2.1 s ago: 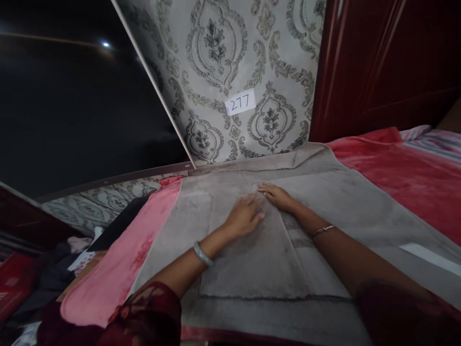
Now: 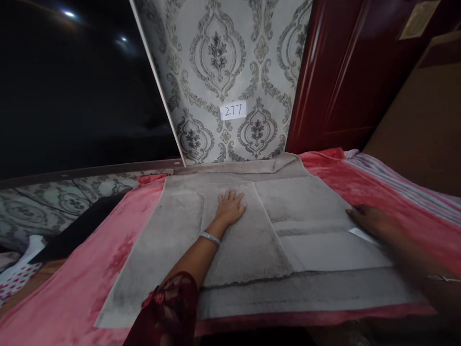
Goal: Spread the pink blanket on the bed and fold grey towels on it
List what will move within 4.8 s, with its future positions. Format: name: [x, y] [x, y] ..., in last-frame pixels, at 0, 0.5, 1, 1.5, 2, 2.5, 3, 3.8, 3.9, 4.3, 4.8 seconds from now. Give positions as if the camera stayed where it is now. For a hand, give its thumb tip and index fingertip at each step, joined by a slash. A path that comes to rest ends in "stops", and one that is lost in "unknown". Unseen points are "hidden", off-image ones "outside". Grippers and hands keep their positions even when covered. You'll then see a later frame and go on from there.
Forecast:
folded grey towel: [277, 234] [277, 234] [280, 229] [272, 236] [257, 234] [250, 229] [251, 228] [249, 228] [249, 229] [248, 229] [246, 231]
left hand: [245, 205]/[242, 194] [244, 204]/[242, 193] [244, 203]/[242, 193] [244, 202]/[243, 195] [237, 203]/[237, 198] [220, 211]/[223, 200] [218, 200]/[218, 197] [215, 217]/[211, 198] [217, 221]/[211, 200] [220, 220]/[217, 203] [226, 221]/[228, 211]
right hand: [349, 209]/[352, 211] [349, 208]/[350, 210] [347, 210]/[349, 214] [305, 187]/[294, 180] [241, 217]/[233, 211] [278, 203]/[273, 199] [276, 205]/[272, 201] [273, 210]/[271, 202] [273, 210]/[271, 202] [266, 211]/[263, 201] [241, 243]/[233, 221]

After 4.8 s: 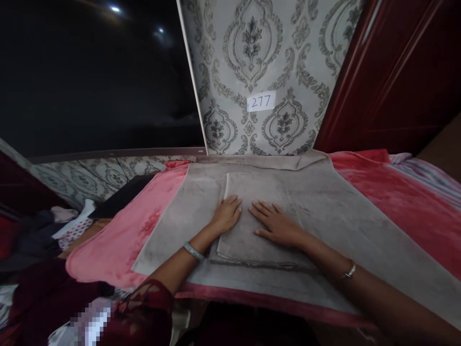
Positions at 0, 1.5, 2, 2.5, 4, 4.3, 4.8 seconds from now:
left hand: [240, 208]/[243, 199] [249, 199]/[242, 186] [253, 189]/[249, 179] [257, 195]/[250, 183] [276, 256]/[271, 227] [263, 266]/[252, 229] [255, 223]/[252, 205]
right hand: [252, 230]/[247, 209] [254, 190]/[254, 181] [255, 191]/[254, 182] [255, 190]/[253, 182] [266, 204]/[259, 194] stops

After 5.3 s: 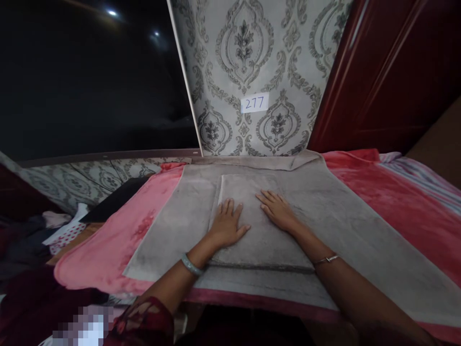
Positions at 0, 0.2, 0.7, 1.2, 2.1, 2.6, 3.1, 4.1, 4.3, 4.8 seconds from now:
folded grey towel: [257, 220] [257, 220] [257, 220] [257, 220] [257, 220] [257, 220] [257, 220] [251, 221] [251, 216] [250, 211]
left hand: [249, 226]/[241, 205] [242, 229]/[235, 209] [246, 191]/[241, 181] [245, 191]/[235, 181] unknown
right hand: [261, 205]/[255, 196] [262, 201]/[256, 193] [249, 189]/[247, 180] [250, 189]/[247, 181] [250, 195]/[248, 187] [264, 242]/[257, 222] [292, 256]/[278, 242] [300, 251]/[282, 235] [291, 231]/[281, 225] [285, 209]/[283, 213]

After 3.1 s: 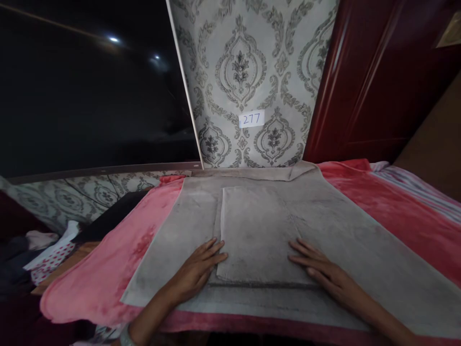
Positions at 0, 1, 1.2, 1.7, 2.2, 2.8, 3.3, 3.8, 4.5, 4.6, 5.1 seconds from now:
folded grey towel: [256, 234] [256, 235] [257, 229] [256, 224] [260, 233] [261, 232] [272, 197] [255, 248] stops
left hand: [210, 267]/[228, 256] [208, 287]/[226, 258] [218, 285]/[227, 255] [217, 263]/[226, 241] [227, 270]/[230, 244] [226, 246]/[230, 232] [215, 144]/[213, 151] unknown
right hand: [302, 271]/[286, 256] [308, 265]/[289, 248] [298, 244]/[287, 237] [290, 221]/[288, 225] [298, 265]/[287, 237] [297, 247]/[286, 232] [334, 138]/[323, 141] [283, 201]/[273, 202] [280, 207]/[278, 195] stops

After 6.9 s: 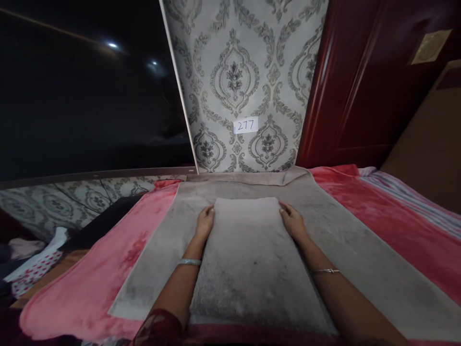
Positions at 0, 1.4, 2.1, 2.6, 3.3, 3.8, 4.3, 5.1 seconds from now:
right hand: [280, 209]/[276, 201] [256, 208]/[253, 200] [227, 224]/[220, 215] [230, 212]/[225, 205] [263, 230]/[256, 217] [264, 221]/[259, 211] [260, 261]/[248, 242] [230, 261]/[217, 247]

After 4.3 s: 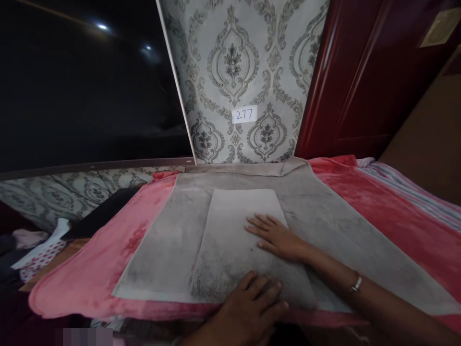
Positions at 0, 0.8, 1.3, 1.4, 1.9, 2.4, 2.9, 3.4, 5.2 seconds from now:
folded grey towel: [249, 240] [249, 240] [249, 240] [249, 240] [249, 240] [249, 240] [249, 240] [249, 240] [321, 285]
left hand: [276, 331]/[288, 306] [233, 307]/[246, 289] [233, 308]/[246, 293] [234, 307]/[246, 293] [235, 306]/[245, 291] [230, 306]/[247, 290] [234, 301]/[247, 285] [234, 301]/[247, 286] [219, 204]/[235, 215]
right hand: [256, 247]/[245, 230] [227, 247]/[215, 235] [216, 229]/[209, 219] [218, 220]/[212, 210] [232, 200]/[231, 192] [288, 232]/[287, 217] [298, 272]/[289, 265] [273, 291]/[264, 276] [394, 310]/[379, 298]

